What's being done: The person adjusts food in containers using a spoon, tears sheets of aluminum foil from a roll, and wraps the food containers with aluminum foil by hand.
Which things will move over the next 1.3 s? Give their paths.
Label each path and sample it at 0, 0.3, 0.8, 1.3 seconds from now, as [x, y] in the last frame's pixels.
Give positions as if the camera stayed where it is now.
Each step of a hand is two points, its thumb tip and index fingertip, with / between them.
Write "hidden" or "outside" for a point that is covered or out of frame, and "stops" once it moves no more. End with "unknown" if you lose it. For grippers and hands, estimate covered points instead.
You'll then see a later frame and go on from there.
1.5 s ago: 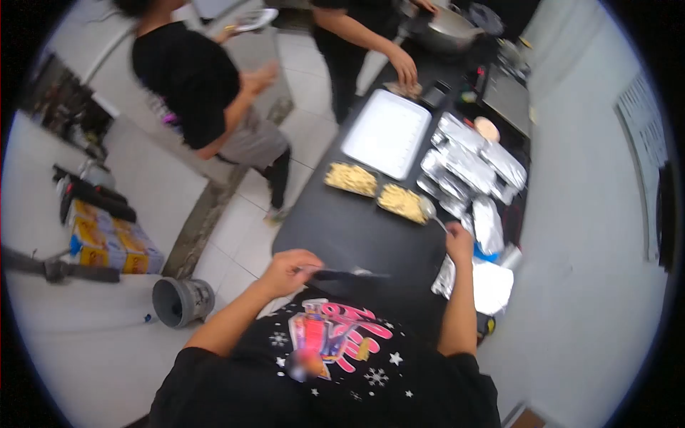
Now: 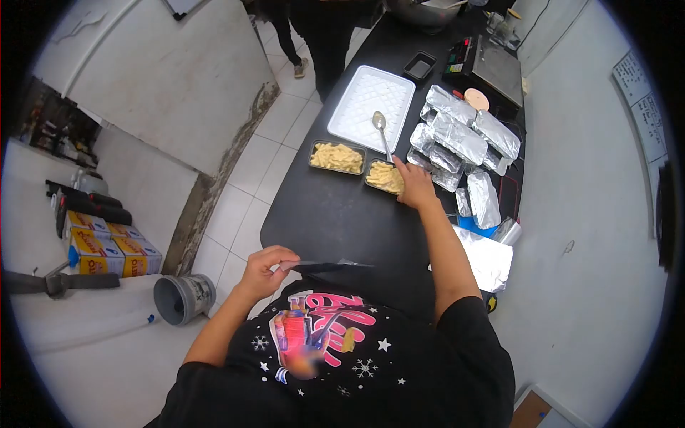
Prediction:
rectangular container of pasta: [389, 179] [376, 204] [377, 211] hidden
aluminum foil sheet: [332, 269] [340, 277] [373, 244] [376, 233]
left hand: [292, 264]/[296, 259] [301, 267]/[307, 263] [327, 215]/[328, 214] [333, 235]/[333, 225]
right hand: [399, 202]/[395, 158] [388, 225]/[385, 181] [421, 244]/[406, 234] [413, 244]/[412, 247]

